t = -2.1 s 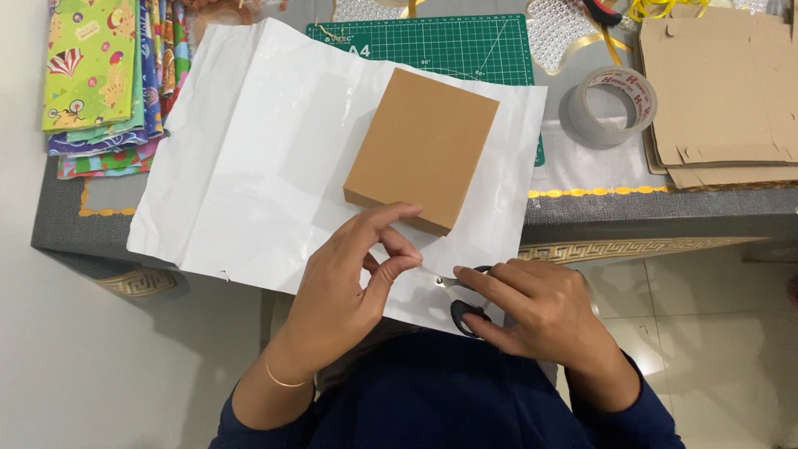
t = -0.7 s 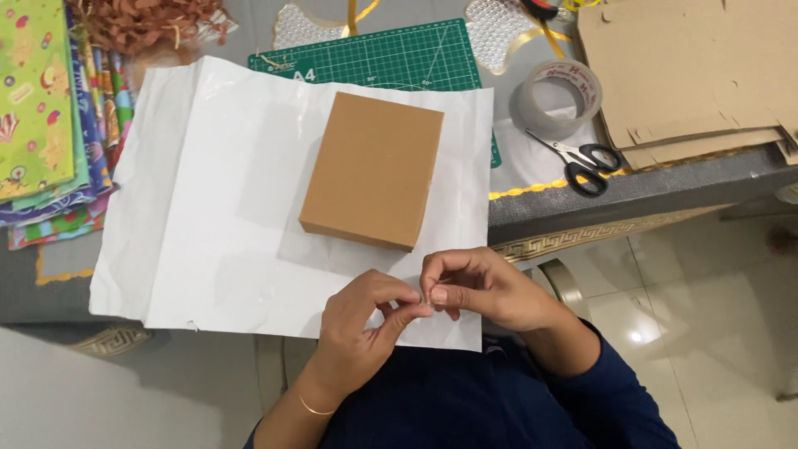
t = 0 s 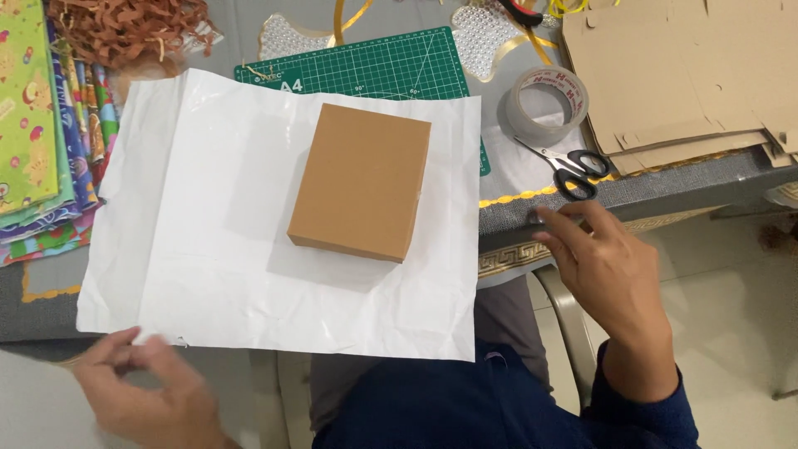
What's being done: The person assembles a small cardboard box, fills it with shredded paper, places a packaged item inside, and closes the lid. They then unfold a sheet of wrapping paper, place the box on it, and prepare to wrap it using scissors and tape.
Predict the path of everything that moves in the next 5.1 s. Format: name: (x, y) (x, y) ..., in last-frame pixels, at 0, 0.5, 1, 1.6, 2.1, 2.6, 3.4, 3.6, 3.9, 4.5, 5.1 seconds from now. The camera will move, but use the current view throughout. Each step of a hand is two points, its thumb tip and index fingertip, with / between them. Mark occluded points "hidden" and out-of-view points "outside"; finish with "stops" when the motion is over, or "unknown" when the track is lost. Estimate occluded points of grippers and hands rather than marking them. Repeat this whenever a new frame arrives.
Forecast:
small brown cardboard box: (360, 182) (349, 182) (378, 178) (352, 149) (358, 153) (335, 153) stops
white wrapping paper sheet: (277, 218) (269, 213) (322, 157) (305, 159) stops
clear tape roll with red print: (546, 106) (546, 106) (546, 106) (546, 106) (546, 106) (529, 64) (384, 274) (386, 271) (381, 268) (391, 283) (382, 281)
left hand: (159, 333)/(152, 335) (145, 222)/(84, 182) (255, 138)/(181, 31) (340, 227)/(344, 110) (342, 229)/(355, 120) (395, 325)/(394, 318) (377, 318)/(375, 266) (395, 316)/(383, 257) (402, 314)/(390, 260) (408, 327)/(408, 297) (395, 309)/(395, 279)
right hand: (538, 234)/(540, 209) (446, 265)/(425, 265) (381, 295)/(371, 286) (381, 294)/(371, 288) (404, 314)/(397, 259) (528, 99)/(533, 86) (444, 260)/(409, 231) (433, 260)/(415, 214) (425, 293)/(401, 270) (416, 279)/(412, 255) (416, 254)/(411, 247)

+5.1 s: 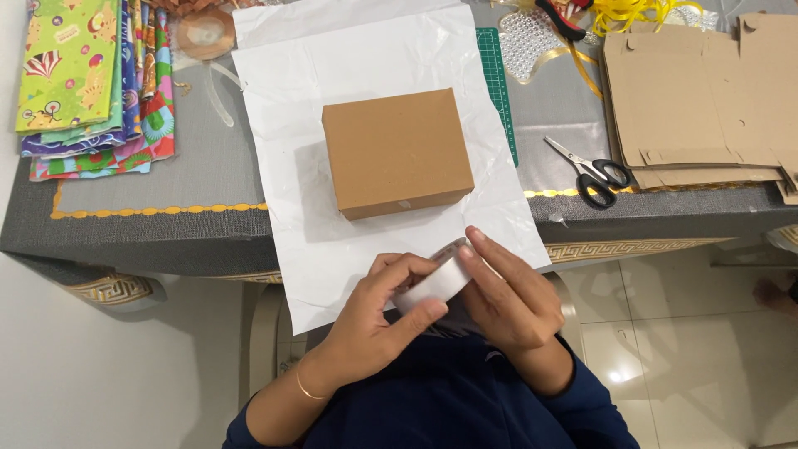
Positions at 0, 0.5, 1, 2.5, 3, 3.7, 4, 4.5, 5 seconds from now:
black-handled scissors: (591, 172) (591, 172) (591, 172) (591, 172) (591, 172) (591, 172) (591, 172) (626, 175) (642, 165)
clear tape roll with red print: (435, 279) (424, 277) (423, 283) (423, 286) (421, 288) (438, 300) (457, 284) (539, 238) (582, 156)
left hand: (440, 308)/(439, 280) (400, 272)/(414, 256) (411, 274)/(425, 247) (431, 275)/(429, 255) (426, 277)/(425, 256) (412, 260)/(437, 262) (442, 258)/(453, 225) (559, 211)/(539, 208) (588, 157)/(589, 126)
right hand: (466, 259)/(464, 252) (451, 310)/(459, 249) (446, 304)/(460, 258) (470, 258)/(463, 269) (460, 272)/(450, 257) (499, 278)/(485, 287) (514, 267)/(504, 270) (618, 196)/(641, 167) (634, 186)/(643, 165)

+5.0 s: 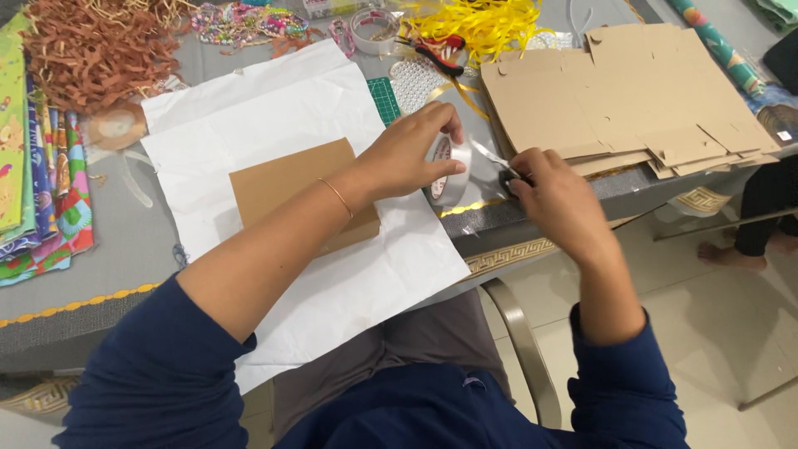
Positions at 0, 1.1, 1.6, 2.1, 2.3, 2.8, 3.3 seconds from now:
black-handled scissors: (505, 168) (501, 156) (519, 143) (509, 165) stops
clear tape roll with red print: (450, 171) (446, 173) (445, 171) (443, 174) (463, 165) (498, 179) (498, 179)
left hand: (462, 170)/(453, 145) (456, 172)/(452, 148) (454, 177)/(460, 112) (452, 173)/(452, 98) (436, 167)/(432, 78) (308, 281)/(286, 229) (311, 342)/(253, 229)
right hand: (514, 186)/(516, 167) (520, 173)/(500, 146) (526, 159)/(514, 137) (463, 194)/(471, 114) (440, 193)/(454, 117) (442, 248)/(447, 209) (369, 252)/(372, 251)

